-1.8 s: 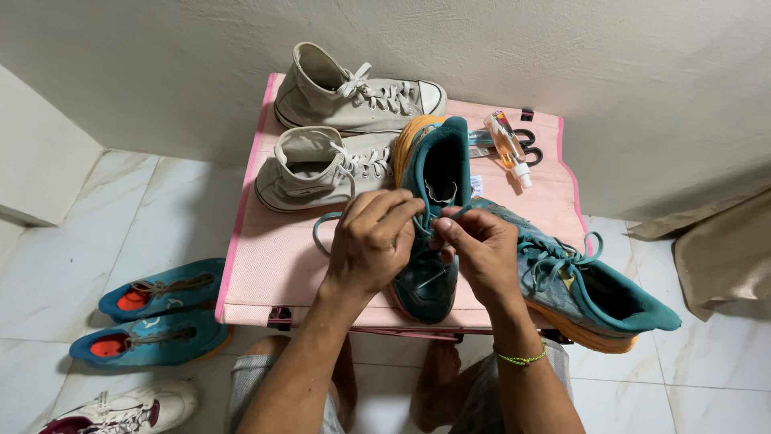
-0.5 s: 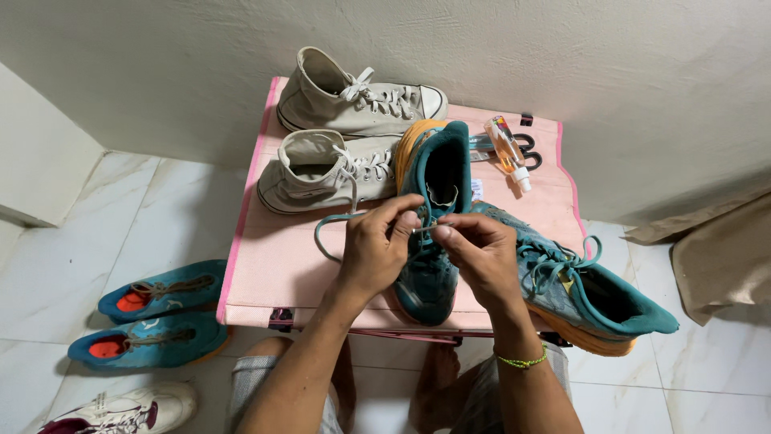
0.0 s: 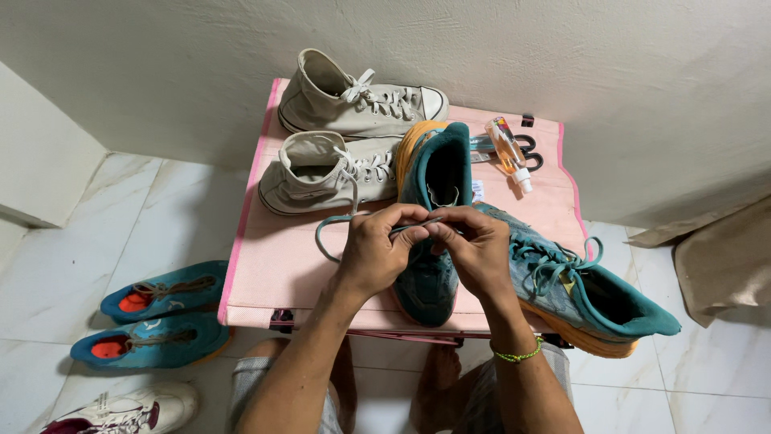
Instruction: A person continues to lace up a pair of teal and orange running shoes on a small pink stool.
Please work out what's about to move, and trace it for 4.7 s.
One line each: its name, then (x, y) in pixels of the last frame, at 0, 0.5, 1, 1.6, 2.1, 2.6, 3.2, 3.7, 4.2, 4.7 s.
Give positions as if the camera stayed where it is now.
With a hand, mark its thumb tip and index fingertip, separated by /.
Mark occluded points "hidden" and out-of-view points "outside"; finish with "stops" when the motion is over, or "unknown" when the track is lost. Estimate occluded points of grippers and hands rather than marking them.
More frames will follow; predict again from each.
left hand: (431, 224)/(430, 216) (410, 210)/(405, 208) (423, 224)/(424, 219) (421, 217)/(426, 214) (409, 207)/(412, 203) (417, 212)/(418, 208) (420, 211)/(419, 212) (427, 217)/(426, 219) (423, 214)/(426, 213) (416, 209)/(419, 209)
right hand: (428, 225)/(430, 214) (435, 212)/(438, 209) (441, 210)/(442, 205) (436, 214)/(443, 200) (455, 199)/(456, 190) (432, 212)/(432, 203) (429, 218)/(428, 203) (439, 216)/(432, 212) stops

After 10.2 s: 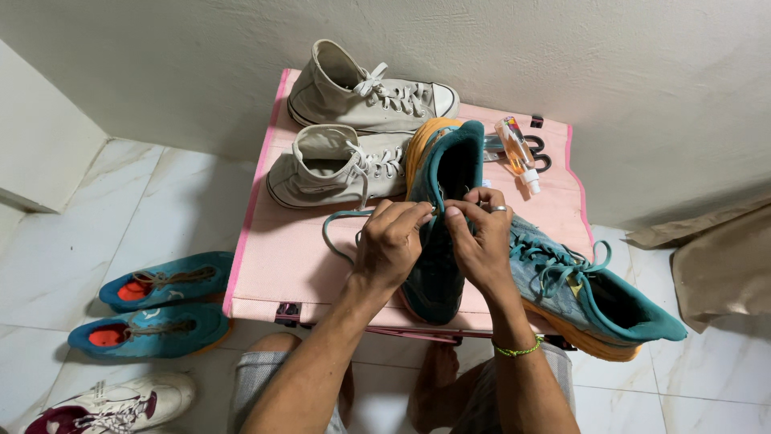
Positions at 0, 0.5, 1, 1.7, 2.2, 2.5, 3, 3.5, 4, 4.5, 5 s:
left hand: (428, 209)/(431, 209) (431, 211)/(430, 205) (434, 211)/(438, 208) (430, 227)/(436, 222) (429, 230)/(434, 219) (432, 228)/(435, 218) (434, 223)/(439, 220) (435, 223)/(436, 222) (436, 223)/(434, 219) (417, 211)/(422, 202) (428, 209)/(428, 196)

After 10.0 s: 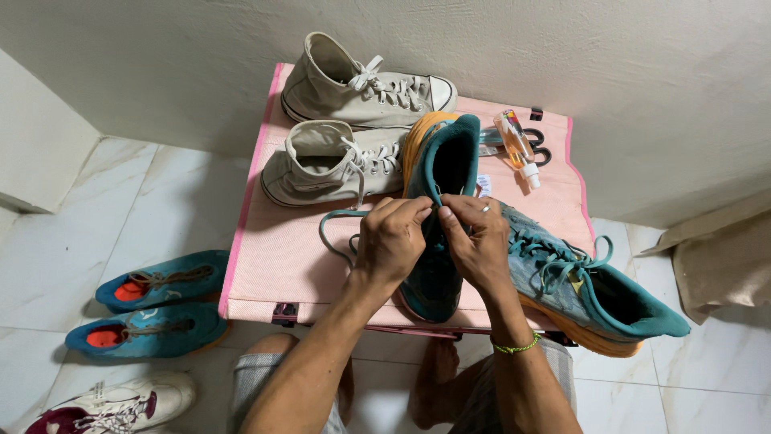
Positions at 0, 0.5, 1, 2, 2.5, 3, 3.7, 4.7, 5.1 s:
teal shoelace: (430, 223) (427, 221) (428, 225) (426, 227) (425, 225) (421, 221) (426, 231) (420, 238) (418, 244)
left hand: (430, 203)/(429, 204) (424, 202)/(421, 198) (427, 201)/(427, 216) (412, 199)/(420, 201) (416, 205)/(417, 210) (414, 209)/(415, 218) (417, 206)/(412, 214) (414, 204)/(418, 211) (410, 203)/(414, 194)
right hand: (440, 208)/(435, 196) (443, 207)/(440, 194) (442, 212)/(438, 194) (433, 220)/(440, 192) (434, 220)/(440, 193) (426, 223)/(429, 197) (443, 213)/(435, 198) (434, 217)/(426, 204) (428, 217)/(431, 205)

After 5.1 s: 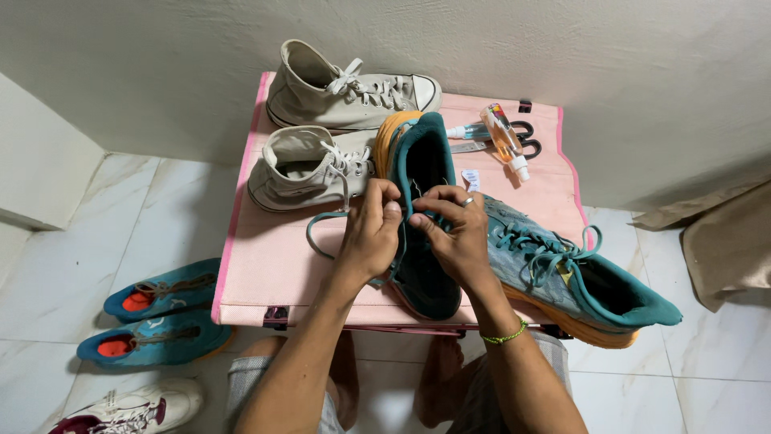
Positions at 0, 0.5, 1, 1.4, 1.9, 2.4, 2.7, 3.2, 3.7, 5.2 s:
teal shoelace: (401, 241) (399, 241) (406, 237) (411, 238) (319, 218) (405, 223) (414, 239) stops
left hand: (391, 201)/(395, 192) (401, 192)/(394, 187) (398, 192)/(391, 193) (403, 193)/(395, 194) (402, 191)/(401, 196) (398, 215)/(407, 198) (411, 216)/(408, 206) (402, 215)/(389, 222) (398, 215)/(388, 222) (406, 204)/(396, 224)
right hand: (409, 214)/(412, 201) (401, 217)/(410, 202) (415, 210)/(412, 205) (416, 209)/(415, 205) (416, 212)/(421, 207) (414, 218)/(414, 192) (419, 214)/(419, 190) (429, 211)/(419, 193) (421, 211)/(415, 190) (416, 216)/(415, 189)

